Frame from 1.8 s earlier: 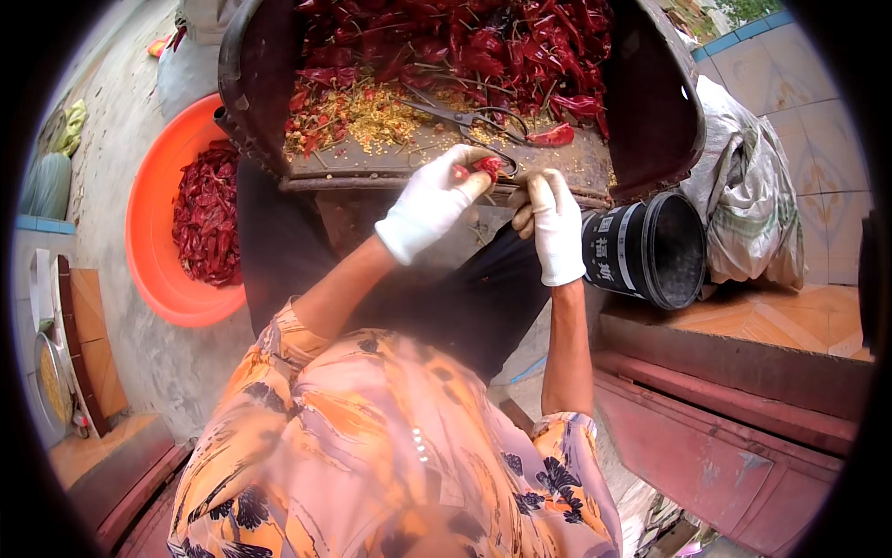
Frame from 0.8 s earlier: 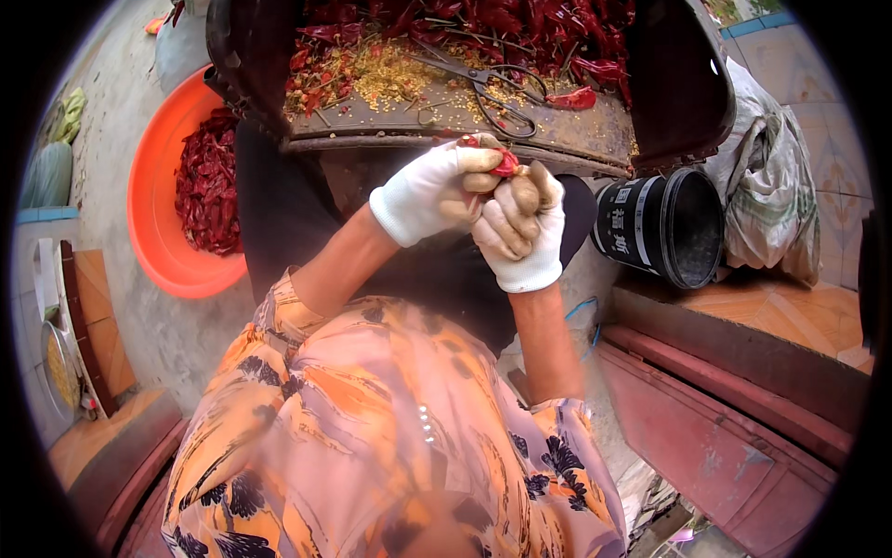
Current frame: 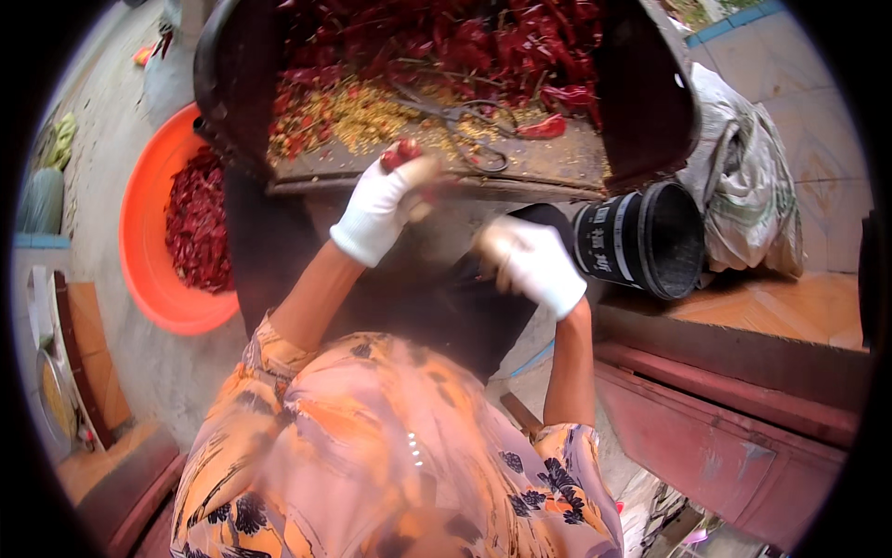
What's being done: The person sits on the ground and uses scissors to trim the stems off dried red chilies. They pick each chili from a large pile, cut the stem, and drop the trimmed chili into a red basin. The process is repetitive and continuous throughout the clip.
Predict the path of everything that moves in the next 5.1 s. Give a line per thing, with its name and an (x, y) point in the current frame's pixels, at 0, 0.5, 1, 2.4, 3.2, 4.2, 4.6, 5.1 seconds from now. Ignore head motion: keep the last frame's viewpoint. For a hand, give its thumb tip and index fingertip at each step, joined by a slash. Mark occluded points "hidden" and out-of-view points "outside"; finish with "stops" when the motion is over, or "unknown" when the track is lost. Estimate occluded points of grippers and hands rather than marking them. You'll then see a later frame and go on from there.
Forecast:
handful of dried red chilies: (404, 158) (435, 178) (469, 138) (463, 136) (444, 147) (458, 180) (433, 203) (429, 174)
dried red chili: (542, 130) (545, 126) (508, 117) (480, 126) (473, 153) (485, 183) (467, 207) hidden
left hand: (432, 160)/(423, 165) (461, 170)/(478, 168) (487, 140)/(494, 133) (487, 148)/(482, 126) (467, 161)/(465, 137) (485, 203)/(475, 209) (452, 237)/(443, 239) (448, 181)/(446, 184)
right hand: (498, 224)/(492, 234) (548, 126)/(571, 119) (509, 141)/(523, 101) (492, 143)/(492, 127) (503, 168)/(502, 173) (517, 173)/(515, 223) (510, 175)/(510, 192) (590, 116)/(602, 107)

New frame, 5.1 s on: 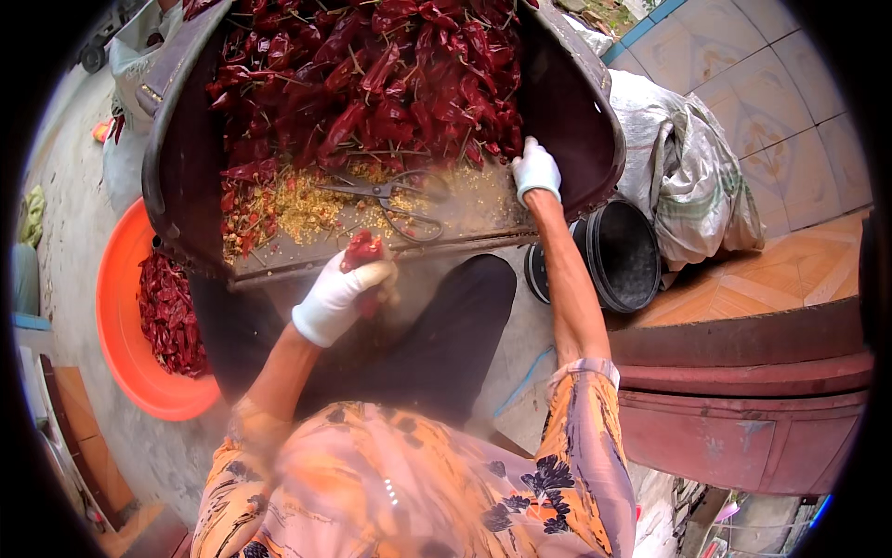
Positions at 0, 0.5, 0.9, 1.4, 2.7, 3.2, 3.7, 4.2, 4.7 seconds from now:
handful of dried red chilies: (364, 259) (398, 219) (393, 248) (374, 247) (298, 221) (291, 239) (275, 251) (285, 213) (309, 250)
dried red chili: hidden (422, 202) (405, 236) (409, 249) hidden hidden hidden hidden hidden
left hand: (381, 264)/(381, 265) (418, 221)/(420, 214) (418, 251)/(409, 227) (407, 256)/(409, 255) (318, 212)/(320, 203) (286, 207)/(295, 201) (241, 219)/(266, 204) (309, 201)/(315, 202) (340, 258)/(341, 260)
right hand: (513, 157)/(524, 145) (431, 237)/(434, 224) (420, 234)/(428, 240) (437, 229)/(432, 277) (374, 209)/(374, 202) (353, 162)/(369, 121) (333, 164)/(335, 145) (340, 223)/(330, 216) (343, 241)/(341, 223)

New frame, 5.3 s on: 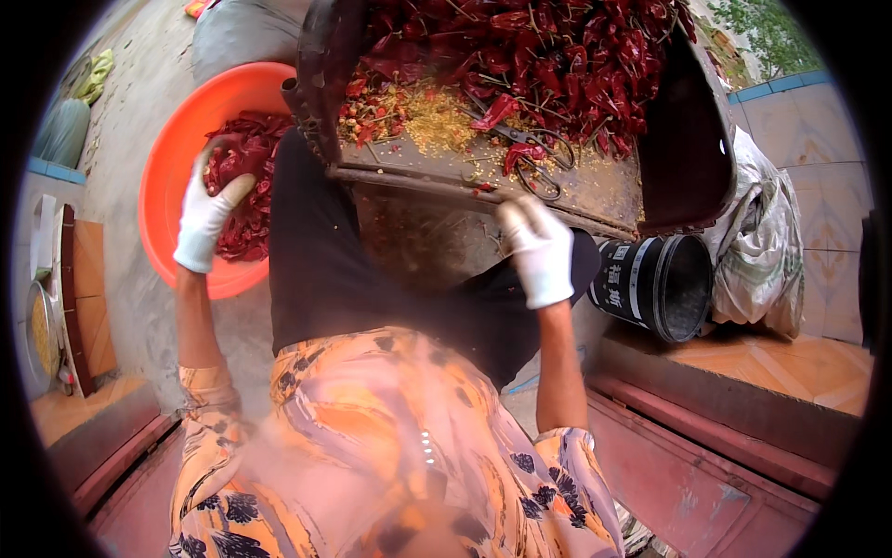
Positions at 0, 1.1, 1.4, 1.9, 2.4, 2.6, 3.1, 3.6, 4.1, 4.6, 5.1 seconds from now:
small dried red chili: (521, 153) (503, 187) (503, 192) (503, 201) (499, 209) (501, 197) (471, 138) (504, 170) hidden hidden hidden
bright red dried chili: (496, 113) (496, 113) (496, 113) (496, 113) (496, 113) (496, 113) (496, 113) (496, 113) (504, 101) (509, 179) (508, 204)
left hand: (247, 171)/(234, 150) (497, 186)/(505, 182) (509, 201)/(516, 196) (498, 199)/(509, 212) (493, 220)/(493, 210) (489, 207)/(491, 195) (475, 152)/(479, 146) (484, 186)/(490, 168) (506, 120)/(493, 95) (515, 191)/(519, 151) (515, 227)/(507, 204)
right hand: (505, 209)/(501, 198) (527, 179)/(525, 167) (519, 184)/(514, 174) (537, 167)/(519, 158) (516, 196)/(505, 226) (525, 189)/(512, 231) (473, 243)/(471, 256) (511, 182)/(515, 174) (522, 189)/(502, 201) (524, 170)/(516, 182) (523, 204)/(513, 220)

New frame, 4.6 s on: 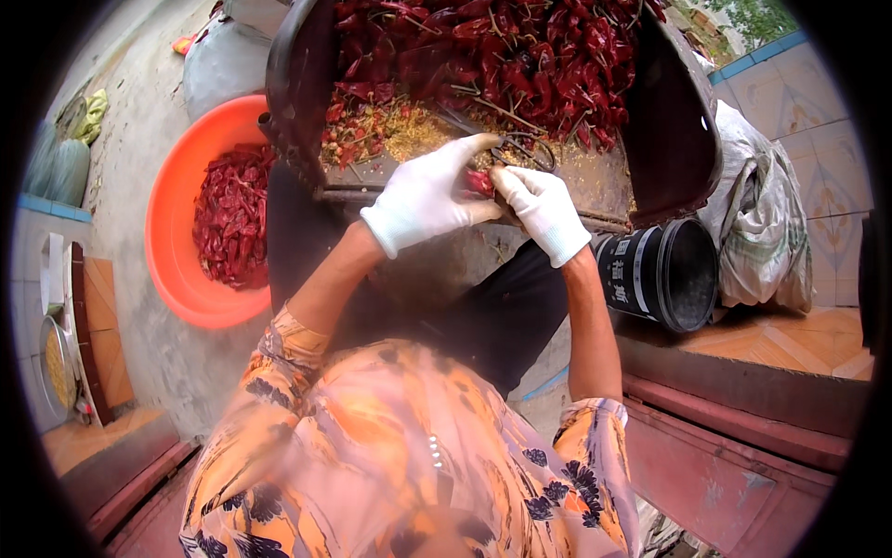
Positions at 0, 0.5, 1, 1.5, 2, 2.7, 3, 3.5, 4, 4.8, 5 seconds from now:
metal scissors: (496, 142) (496, 142) (496, 142) (496, 142) (496, 142) (473, 131) (482, 135) (482, 135) (482, 135) (500, 143) (498, 145)
bright red dried chili: (479, 183) (481, 208) (482, 212) (475, 226) (405, 184) (378, 156) (397, 158) (402, 168) (455, 171) (407, 175) (408, 176)
long-stemmed red chili: hidden hidden hidden hidden hidden hidden hidden (497, 90) (486, 159) (442, 165) (438, 167)
left hand: (490, 194)/(490, 154) (494, 230)/(485, 208) (484, 220)/(481, 227) (479, 230)/(473, 242) (423, 196)/(426, 193) (405, 147)/(412, 157) (425, 150)/(431, 155) (432, 160)/(437, 162) (483, 180)/(482, 149) (447, 172)/(449, 163) (444, 174)/(450, 167)
right hand: (497, 172)/(493, 185) (501, 206)/(493, 223) (510, 203)/(508, 248) (501, 221)/(496, 265) (489, 259)/(481, 252) (482, 143)/(491, 135) (488, 114)/(508, 115) (491, 103)/(505, 104) (504, 166)/(494, 177) (519, 161)/(524, 129) (511, 166)/(522, 132)

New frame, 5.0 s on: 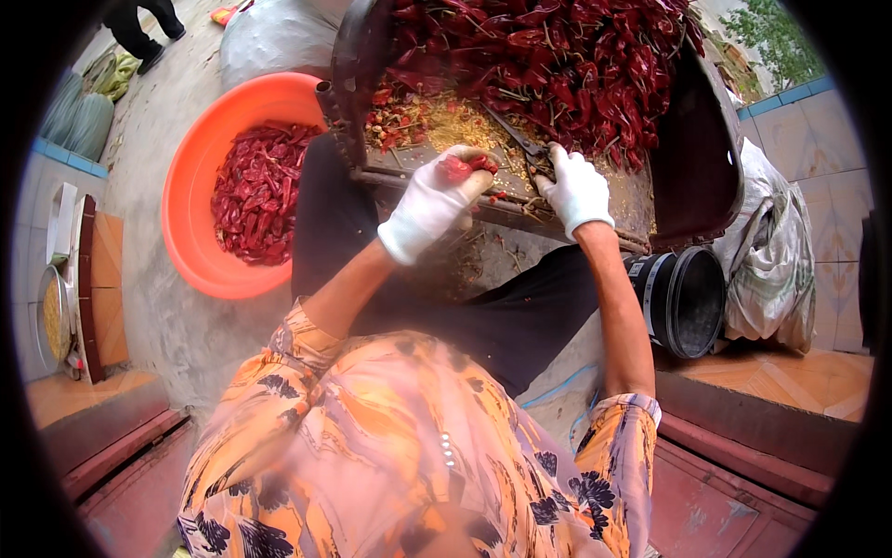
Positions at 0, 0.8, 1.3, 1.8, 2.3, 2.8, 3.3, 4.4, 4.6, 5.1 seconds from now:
metal scissors: (535, 153) (525, 218) (500, 246) (481, 260) (512, 169) (526, 159) stops
bright red dried chili: (454, 169) (441, 188) (444, 211) (434, 232) hidden hidden hidden hidden hidden hidden
long-stemmed red chili: (484, 165) (477, 192) (473, 219) hidden hidden hidden hidden hidden hidden hidden
dried red chili: hidden hidden hidden hidden hidden (589, 107) (510, 157) (508, 194) (508, 203) (486, 138)
left hand: (489, 172)/(494, 167) (477, 193)/(480, 199) (473, 232)/(475, 233) (458, 244)/(461, 251) (277, 187)/(247, 156) (495, 174)/(501, 159) (518, 175)/(523, 167) (521, 234)/(521, 237) (497, 195)/(502, 218) (510, 140)/(512, 147)
right hand: (545, 176)/(559, 144) (511, 256)/(523, 216) (497, 276)/(507, 235) (476, 291)/(488, 256) (522, 197)/(526, 165) (581, 119)/(594, 118) (542, 174)/(542, 159) (540, 211)/(538, 201) (565, 195)/(543, 190) (565, 120)/(575, 109)

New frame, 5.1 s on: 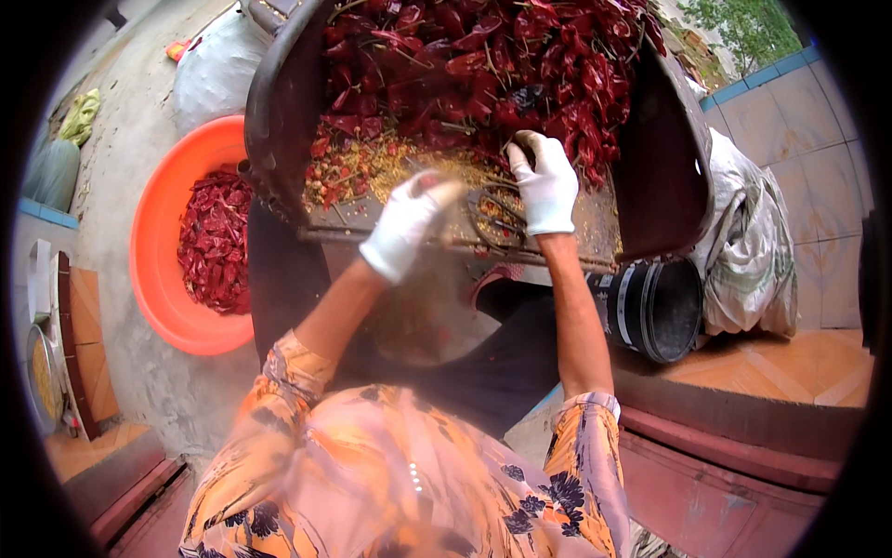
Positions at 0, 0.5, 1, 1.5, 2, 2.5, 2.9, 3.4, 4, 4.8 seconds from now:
dried red chili: (429, 183) (452, 149) (428, 153) (433, 165) (427, 163) (420, 171) (412, 166) (415, 181) (415, 193) (422, 203)
dried red chili: (521, 151) (487, 129) hidden hidden hidden hidden hidden hidden hidden hidden
blackened dried chili: (527, 98) (527, 98) (531, 109) (516, 130) hidden hidden hidden hidden hidden hidden
wide dried red chili: hidden hidden hidden hidden hidden (532, 108) (478, 140) (451, 171) (456, 197) (451, 219)
left hand: (454, 183)/(459, 189) (474, 143)/(473, 127) (456, 157)/(449, 143) (467, 161)/(462, 132) (469, 164)/(459, 156) (457, 169)/(454, 159) (451, 157)/(447, 148) (456, 182)/(448, 162) (453, 198)/(460, 190) (455, 209)/(450, 188)
right hand: (515, 148)/(525, 134) (491, 140)/(500, 125) (522, 135)/(527, 114) (533, 126)/(524, 118) (525, 130)/(520, 122) (520, 107)/(529, 99) (494, 140)/(489, 135) (469, 164)/(465, 147) (509, 148)/(497, 146) (468, 178)/(461, 174)

